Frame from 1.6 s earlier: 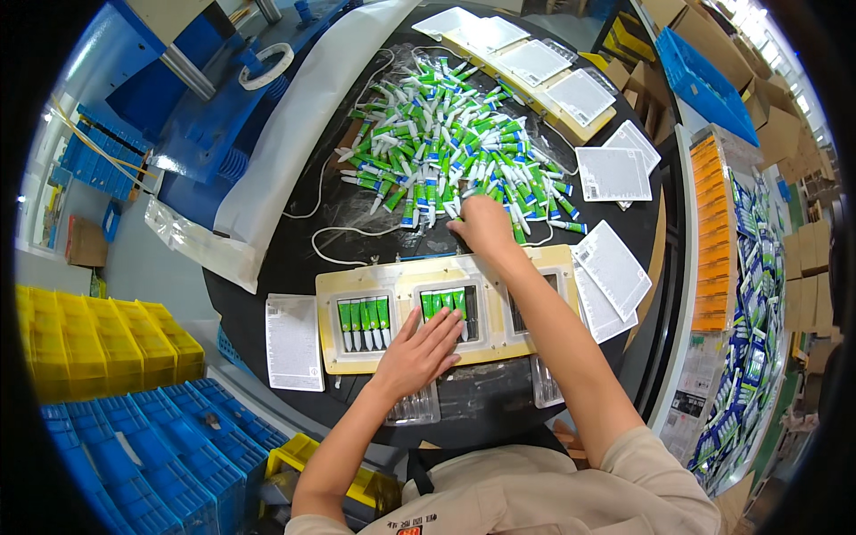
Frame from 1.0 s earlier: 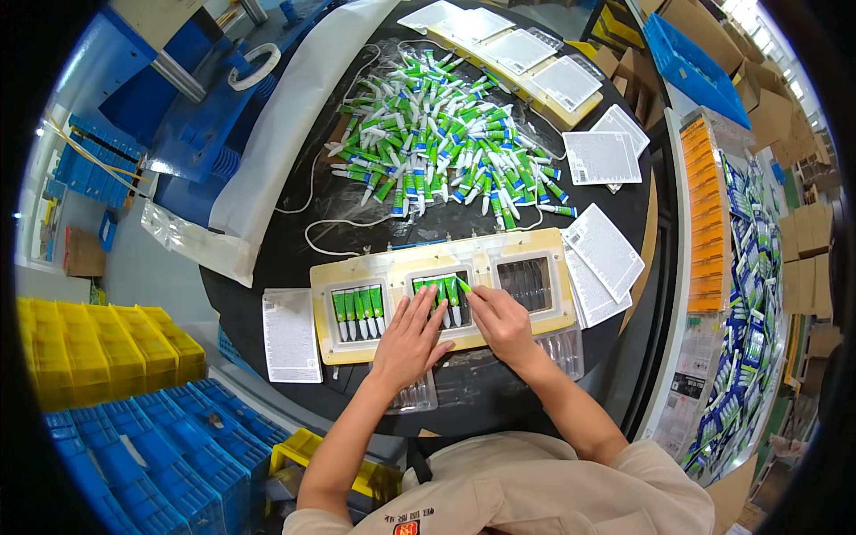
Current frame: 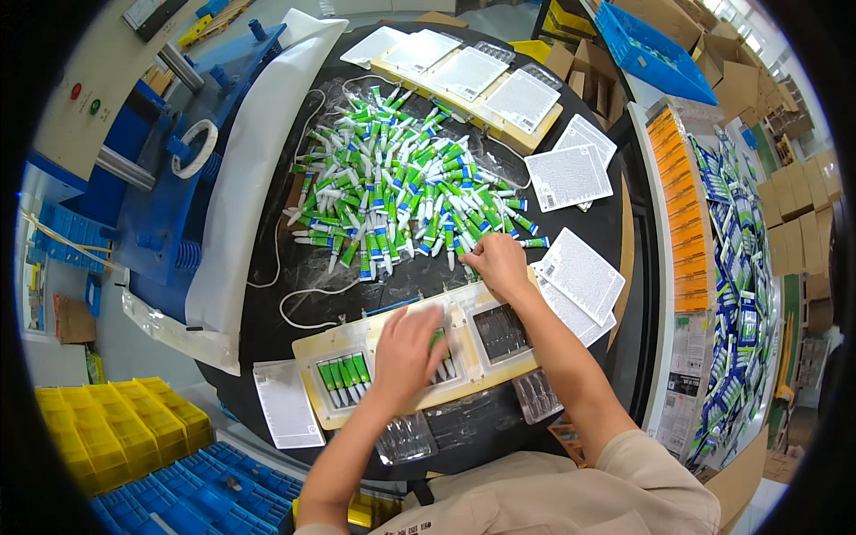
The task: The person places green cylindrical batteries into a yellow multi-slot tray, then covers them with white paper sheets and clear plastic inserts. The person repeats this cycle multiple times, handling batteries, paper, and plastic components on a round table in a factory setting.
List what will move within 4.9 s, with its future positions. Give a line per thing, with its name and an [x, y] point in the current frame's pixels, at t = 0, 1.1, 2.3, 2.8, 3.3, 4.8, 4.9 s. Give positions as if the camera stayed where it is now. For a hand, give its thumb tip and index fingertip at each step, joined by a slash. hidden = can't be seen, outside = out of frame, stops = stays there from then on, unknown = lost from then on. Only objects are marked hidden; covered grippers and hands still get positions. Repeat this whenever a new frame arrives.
green and white tube: [463, 254] [489, 324] stops
green and white tube: hidden [472, 243] [506, 315] [498, 323] stops
left hand: [447, 334]/[439, 303] [486, 357]/[480, 329] [499, 367]/[491, 340] [496, 365]/[491, 341] [473, 317]/[463, 301] [511, 333]/[506, 323] [511, 331]/[507, 321]
right hand: [460, 258]/[481, 260] [473, 256]/[482, 248] [505, 348]/[503, 337] [502, 334]/[502, 320] [474, 261]/[480, 256] [534, 350]/[527, 335] [536, 351]/[528, 336]

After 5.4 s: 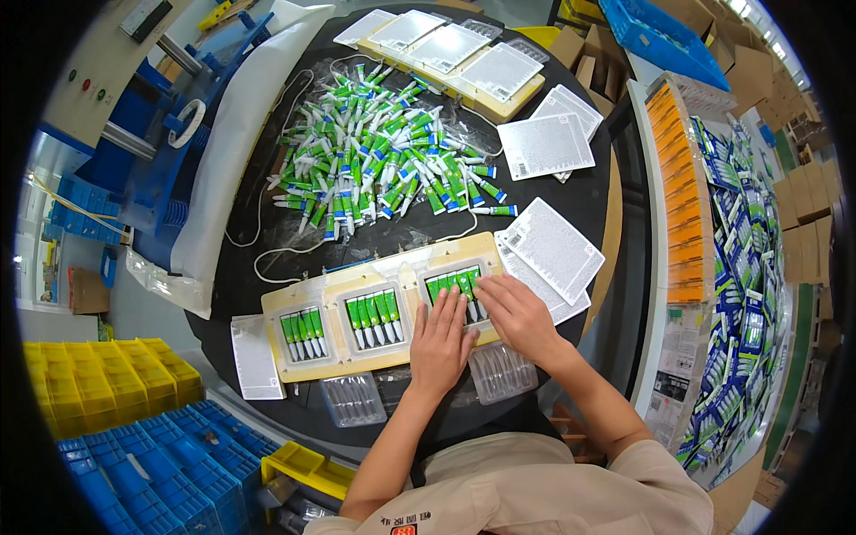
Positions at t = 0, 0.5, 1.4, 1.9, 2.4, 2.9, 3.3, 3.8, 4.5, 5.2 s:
round black rotary table: [397, 227] [397, 227] [397, 227] [397, 227] [397, 227] [397, 227] [397, 227] [397, 227] [391, 197] [382, 208]
yellow three-slot tray: [381, 312] [381, 312] [381, 312] [381, 312] [381, 312] [381, 312] [381, 312] [381, 312] [412, 275] [240, 281]
yellow three-slot tray: [449, 68] [449, 68] [449, 68] [449, 68] [449, 68] [449, 68] [449, 68] [449, 68] [457, 61] [501, 190]
white printed backing card: [554, 250] [550, 248] [455, 316] [447, 324] stops
white printed backing card: [255, 357] [255, 357] [262, 351] [223, 343] [315, 336] [316, 333] [319, 333] [321, 330] [314, 333] [314, 333]
white printed backing card: [542, 290] [542, 290] [542, 290] [540, 270] [542, 270] [389, 317] [380, 334] [387, 319] [387, 315] hidden
bunch of sealed blister packs: hidden hidden hidden hidden hidden hidden hidden hidden [421, 53] [510, 234]
left hand: [472, 329]/[464, 297] [318, 359]/[287, 334] [284, 395]/[281, 362] [246, 382]/[237, 357] [344, 375]/[341, 351] [350, 349]/[328, 309] [355, 348]/[332, 309] [353, 342]/[330, 307] [352, 440]/[362, 436] [319, 420]/[341, 407]
right hand: [490, 312]/[482, 294] [580, 283]/[560, 259] [482, 346]/[472, 322] [572, 302]/[554, 270] [574, 310]/[559, 282] [462, 356]/[440, 332] [419, 375]/[408, 351] [419, 366]/[405, 343] [604, 262]/[595, 263] [566, 284]/[549, 257]

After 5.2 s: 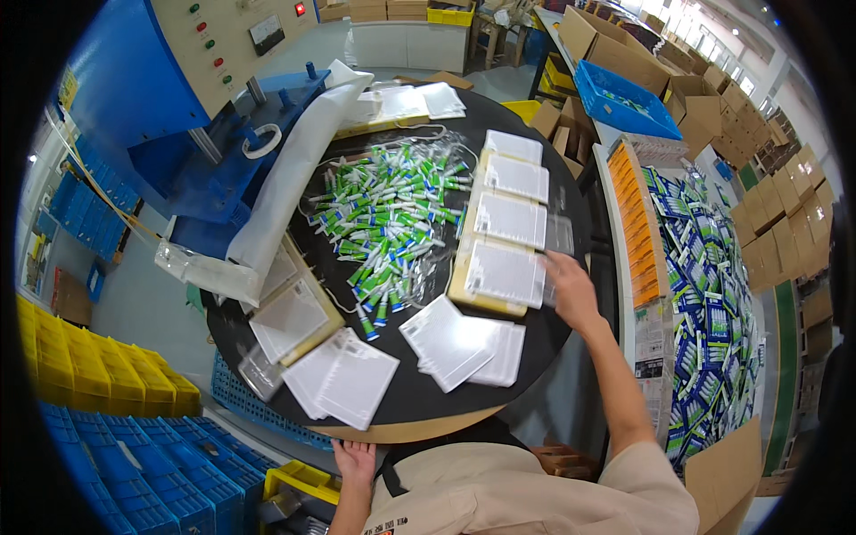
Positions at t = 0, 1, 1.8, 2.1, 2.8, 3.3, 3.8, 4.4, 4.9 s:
yellow three-slot tray: [498, 230] [429, 307] stops
white card with blue front: hidden [293, 336] [286, 312] [280, 305] [364, 341] [298, 359] [292, 353] stops
bunch of sealed blister packs: [508, 254] [479, 284] [493, 274] [648, 259] hidden hidden hidden hidden hidden
clear plastic blister insert: hidden [467, 365] [467, 365] [467, 365] [464, 365] [466, 363] [429, 306] stops
left hand: [328, 436]/[349, 427] [274, 373]/[261, 356] [275, 353]/[271, 339] [264, 344]/[259, 330] [380, 370]/[375, 348] [328, 385]/[315, 368] [421, 425]/[417, 417] [415, 422]/[415, 415] [410, 418]/[410, 413]
right hand: [551, 292]/[537, 272] [509, 323]/[498, 301] [519, 307]/[512, 283] [660, 293]/[656, 290] [480, 391]/[476, 385] [477, 387]/[478, 384] [445, 328]/[442, 323] [434, 329]/[421, 318] [482, 395]/[478, 385]

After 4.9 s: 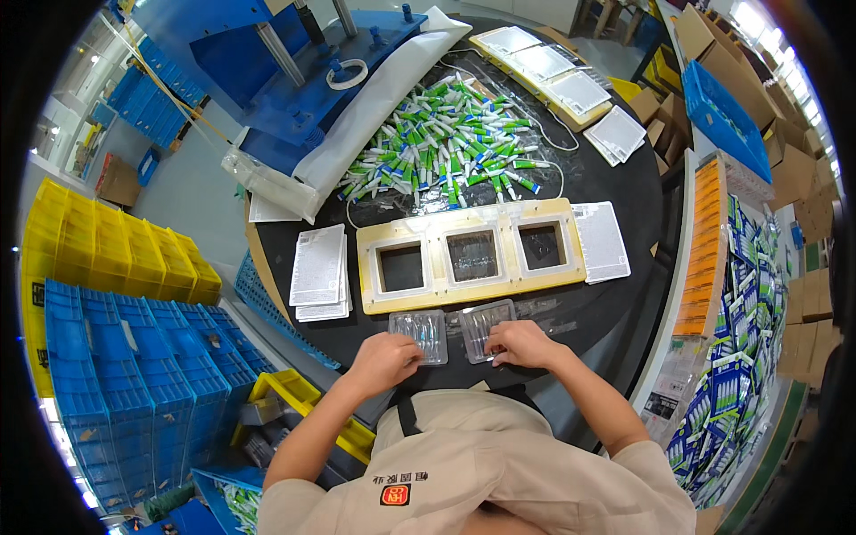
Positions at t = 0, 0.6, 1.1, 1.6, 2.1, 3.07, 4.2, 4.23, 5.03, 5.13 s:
clear plastic blister insert: [417, 336] [399, 266] stops
clear plastic blister insert: [488, 330] [483, 328] [494, 327] [485, 329] [485, 328] [489, 328] [547, 248] stops
green and white tube: hidden hidden hidden hidden hidden hidden [414, 160] [414, 161] [376, 256] [377, 253]
green and white tube: hidden hidden hidden hidden hidden hidden [423, 165] [423, 167] [393, 255] [392, 252]
left hand: [414, 364]/[415, 359] [407, 295]/[402, 289] [401, 291]/[396, 261] [411, 295]/[412, 263] [453, 371]/[454, 362] [470, 392]/[483, 371] [417, 175]/[405, 170] [417, 176]/[405, 170] [389, 296]/[394, 284] [388, 295]/[393, 282]
right hand: [494, 364]/[494, 352] [496, 359]/[493, 355] [504, 355]/[504, 348] [494, 359]/[499, 355] [486, 363]/[490, 351] [490, 356]/[488, 352] [441, 172]/[453, 174] [427, 169]/[442, 171] [424, 283]/[420, 269] [416, 281]/[415, 266]

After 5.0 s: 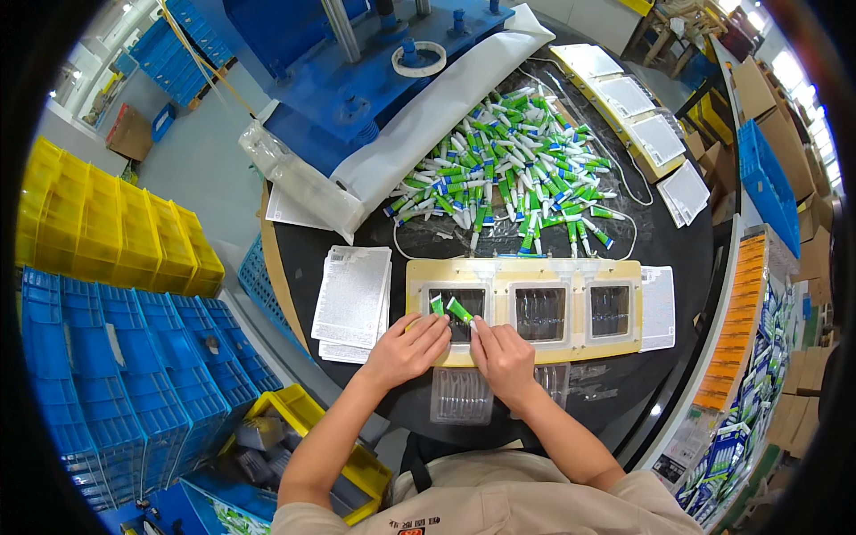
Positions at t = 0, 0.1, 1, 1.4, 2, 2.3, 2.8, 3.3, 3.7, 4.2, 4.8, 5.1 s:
green and white tube: hidden hidden [477, 228] [476, 307] [467, 306] [465, 307] [456, 312] stops
green and white tube: hidden hidden hidden hidden hidden hidden hidden [460, 233] [468, 318] [471, 307] [467, 304] [475, 313]
green and white tube: hidden hidden hidden hidden hidden hidden hidden [490, 209] [493, 309] [487, 310] stops
left hand: [435, 343]/[443, 330] [432, 340]/[441, 327] [452, 353]/[451, 320] stops
right hand: [477, 333]/[477, 319] [468, 329]/[470, 313] [473, 231]/[486, 235] [486, 319]/[485, 304] [471, 331]/[469, 312] [468, 325]/[472, 315] [476, 279]/[481, 273] [485, 217]/[497, 215] [497, 337]/[493, 323] [492, 344]/[487, 327] [490, 334]/[482, 320] [518, 232]/[537, 240]

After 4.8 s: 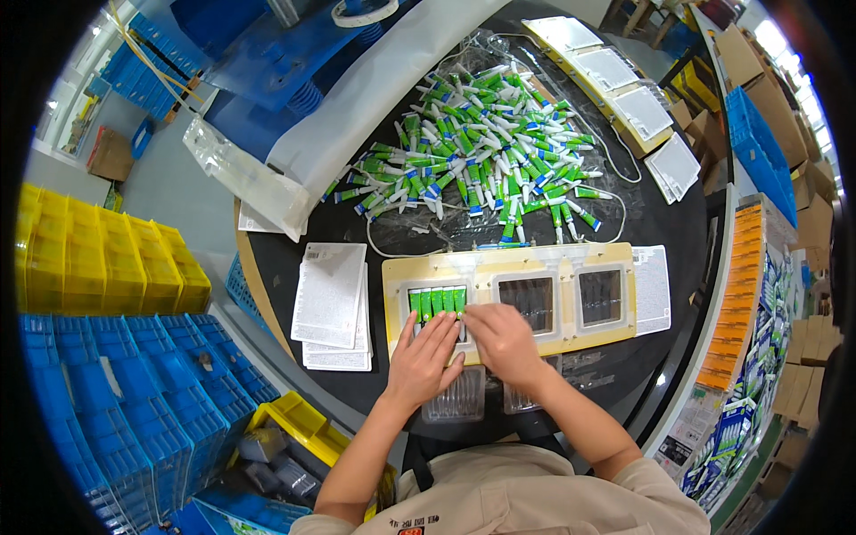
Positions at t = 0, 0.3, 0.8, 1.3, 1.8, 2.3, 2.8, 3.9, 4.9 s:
green and white tube: hidden [510, 211] [556, 290] [523, 300] [513, 301] [516, 306] [506, 294] [519, 301] [519, 301]
green and white tube: hidden hidden [459, 167] [486, 222] [517, 293] [508, 298] [502, 292] [509, 301] [509, 301]
green and white tube: hidden hidden hidden [485, 228] [510, 331] [544, 319] [537, 300] [527, 301] [527, 301]
green and white tube: hidden hidden hidden hidden hidden hidden hidden [508, 185] [529, 299]
green and white tube: hidden hidden hidden hidden [557, 222] [557, 222] [557, 222] [573, 222] [545, 299]
left hand: [456, 354]/[456, 326] [463, 231]/[454, 219] [455, 201]/[450, 178] [465, 226]/[471, 210] [496, 322]/[508, 308] [501, 334]/[506, 316] [511, 342]/[510, 309] [512, 195]/[494, 183] [520, 333]/[536, 318]
right hand: [477, 330]/[467, 317] [501, 219]/[522, 225] [559, 298]/[564, 288] [522, 309]/[529, 300] [514, 318]/[520, 304] [548, 328]/[552, 307] [534, 315]/[541, 300] [570, 234]/[572, 225] [543, 319]/[550, 307]

